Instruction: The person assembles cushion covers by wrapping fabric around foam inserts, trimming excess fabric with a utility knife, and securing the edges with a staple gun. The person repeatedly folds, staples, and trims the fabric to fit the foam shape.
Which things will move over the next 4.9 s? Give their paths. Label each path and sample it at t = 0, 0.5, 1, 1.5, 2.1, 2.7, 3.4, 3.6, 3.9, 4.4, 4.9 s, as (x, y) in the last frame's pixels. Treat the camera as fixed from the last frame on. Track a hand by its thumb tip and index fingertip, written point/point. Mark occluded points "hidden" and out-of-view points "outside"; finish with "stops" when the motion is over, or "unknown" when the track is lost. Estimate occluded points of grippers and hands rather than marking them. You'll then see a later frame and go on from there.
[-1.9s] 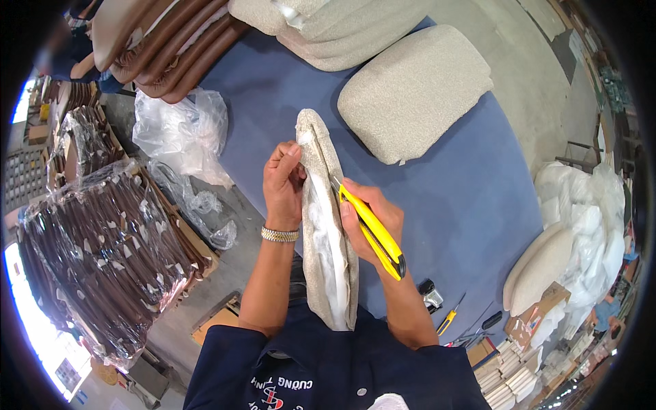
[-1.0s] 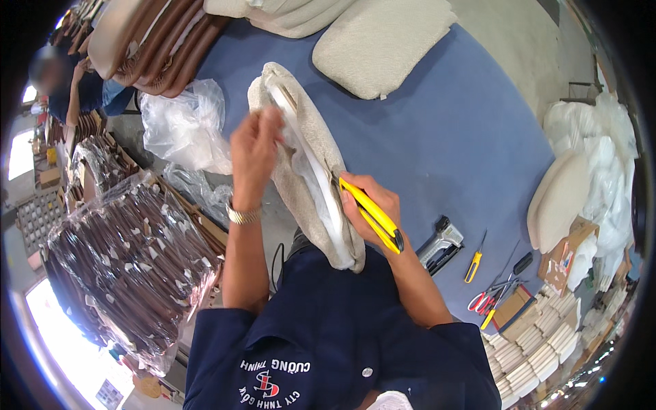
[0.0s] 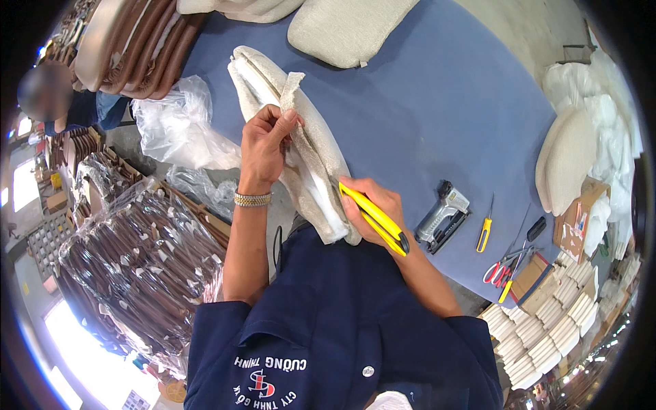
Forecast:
beige fabric cushion: (295, 149) (304, 149) (305, 152) (295, 150) (286, 150) (288, 132) (311, 125) (302, 115) (298, 133) (318, 135) (395, 120)
yellow utility knife: (373, 217) (389, 240) (392, 252) (463, 208) (469, 156) (469, 156) (469, 156) (469, 156) (469, 156) (469, 156) (476, 154)
beige fabric strip: (292, 115) (314, 122) (309, 118) (329, 106) (331, 123) (413, 180) (310, 295) (355, 284) hidden hidden hidden
silver pneumatic staple gun: (443, 216) (443, 216) (443, 216) (443, 216) (443, 216) (443, 216) (443, 216) (443, 216) (443, 216) (468, 221) (475, 233)
left hand: (294, 111)/(291, 122) (304, 95)/(303, 106) (299, 91)/(301, 105) (334, 96)/(330, 107) (332, 136)/(328, 133) (241, 110)/(248, 107) (255, 106)/(272, 108) (245, 99)/(259, 103) (242, 120)/(267, 113) (332, 118)/(355, 117) (390, 76)/(402, 90)
right hand: (346, 198)/(343, 183) (363, 223)/(362, 208) (368, 233)/(367, 220) (443, 196)/(444, 190) (323, 138)/(321, 117) (403, 198)/(403, 195) (313, 296)/(312, 299) (361, 288)/(362, 289) (438, 259)/(448, 257) (446, 218)/(464, 211) (469, 160)/(482, 148)

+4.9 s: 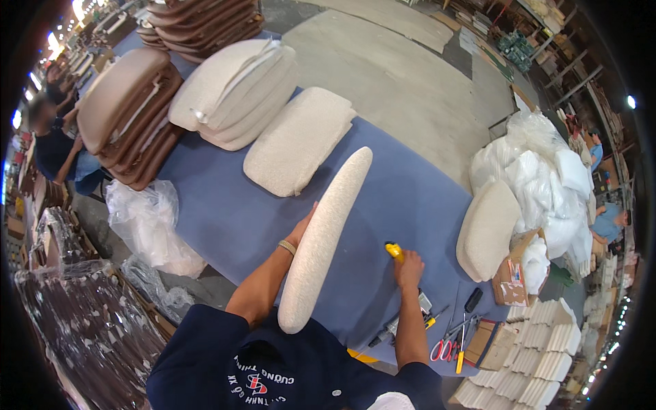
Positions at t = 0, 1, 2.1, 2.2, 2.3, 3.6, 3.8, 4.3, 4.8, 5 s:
beige fabric cushion: (323, 238) (310, 239) (522, 237) (512, 239) (504, 238) (501, 231) (501, 228) (504, 237) stops
yellow utility knife: (398, 254) (422, 264) stops
left hand: (317, 202)/(329, 212) (302, 237)/(301, 206) (424, 227)/(420, 209) (400, 237)/(396, 224) (326, 257)/(320, 250) (464, 242)/(456, 231) (466, 250)/(459, 237) (245, 227)/(244, 224) (187, 137)/(192, 108) (191, 127)/(201, 99)
right hand: (394, 261)/(404, 248) (295, 266)/(307, 260) (498, 255)/(498, 255) (493, 259)/(491, 259) (483, 266)/(479, 265) (490, 274)/(484, 272) (495, 278)/(488, 275) (476, 288)/(471, 284) (301, 248)/(303, 246) (291, 248)/(295, 249)

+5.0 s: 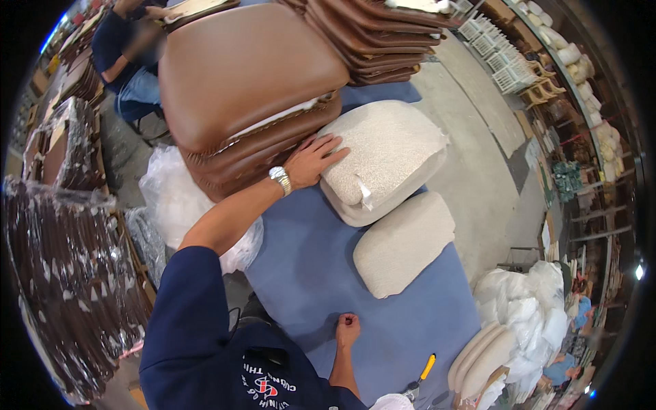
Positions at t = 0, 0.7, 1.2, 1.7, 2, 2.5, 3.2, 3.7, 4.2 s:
beige cushion with open cover: (382, 149) (379, 237) (309, 358) (329, 341) (330, 339) (363, 351) (342, 390) (304, 388) (256, 315)
left hand: (321, 169)/(354, 152) (384, 301)/(349, 194) (242, 321)/(245, 317) (291, 352)/(284, 317) (344, 364)/(349, 343) (371, 382)/(395, 356) outside/(343, 397) (314, 403)/(329, 389) (134, 284)/(145, 264)
right hand: (342, 317)/(344, 319) (356, 307)/(355, 298) (387, 378)/(382, 362) (397, 342)/(394, 330) (396, 343)/(388, 331) (434, 362)/(424, 343) outside/(375, 398) (383, 390)/(375, 372) (320, 314)/(319, 304)

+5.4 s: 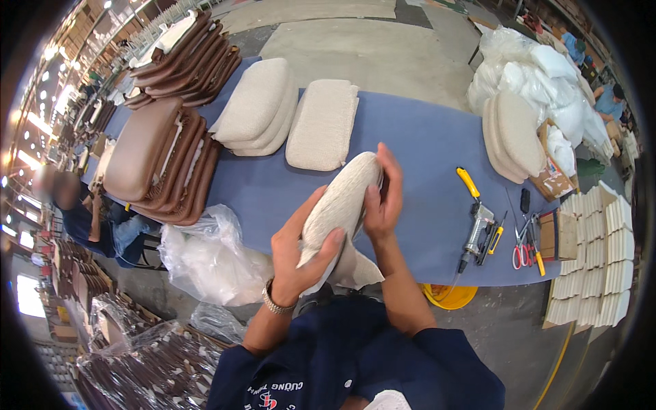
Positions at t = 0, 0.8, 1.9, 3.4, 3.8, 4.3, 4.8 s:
beige cushion with open cover: (341, 215) (337, 212) (292, 234) (336, 234) (335, 220) (340, 216) (399, 180)
left hand: (338, 233)/(319, 191) (340, 219)/(329, 186) (309, 247)/(272, 210) (323, 249)/(314, 223) (393, 206)/(377, 192) (388, 200)/(381, 189) (358, 162)/(369, 127)
right hand: (369, 184)/(376, 155) (356, 207)/(343, 179) (280, 204)/(303, 203) (418, 189)/(394, 193) (407, 176)/(387, 189) (400, 182)/(389, 188) (447, 191)/(428, 180)

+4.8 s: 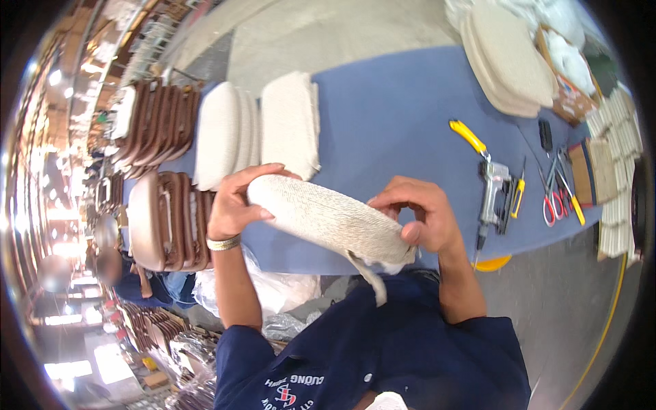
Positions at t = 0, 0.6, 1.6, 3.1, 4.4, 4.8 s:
beige cushion with open cover: (330, 220) (296, 219) (397, 197) (404, 181) (406, 165) (413, 153)
left hand: (281, 215)/(285, 164) (246, 187)/(273, 171) (404, 109)/(402, 96) (410, 122)/(410, 100) (401, 115)/(406, 106) (408, 118)/(411, 111)
right hand: (393, 218)/(373, 201) (338, 249)/(327, 222) (418, 114)/(416, 121) (416, 112)/(421, 109) (421, 117)/(426, 109) (424, 114)/(427, 115)

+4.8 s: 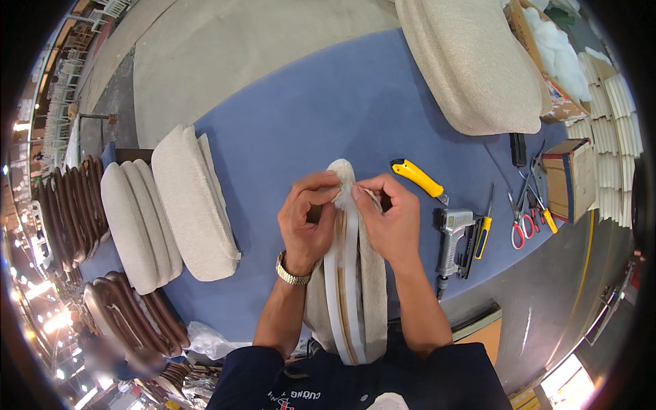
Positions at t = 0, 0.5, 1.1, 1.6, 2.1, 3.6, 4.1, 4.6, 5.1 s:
silver pneumatic staple gun: (456, 242) (456, 242) (456, 242) (456, 242) (456, 242) (456, 242) (470, 245) (454, 254) (430, 205)
beige cushion with open cover: (344, 264) (353, 254) (348, 254) (348, 252) (343, 251) (330, 273) (340, 270) (346, 269) (352, 266)
left hand: (331, 199)/(334, 195) (347, 183)/(343, 182) (335, 198)/(330, 202) (343, 203)/(334, 204) (330, 198)/(329, 199) (321, 188)/(340, 154) (336, 181)/(348, 145) (347, 185)/(357, 147) (361, 184)/(366, 144)
right hand: (353, 193)/(358, 188) (366, 179)/(370, 181) (351, 207)/(357, 207) (359, 207)/(362, 198) (357, 214)/(346, 187) (463, 275)/(439, 260) (482, 251)/(470, 250) (438, 253)/(456, 237) (424, 240)/(424, 171)

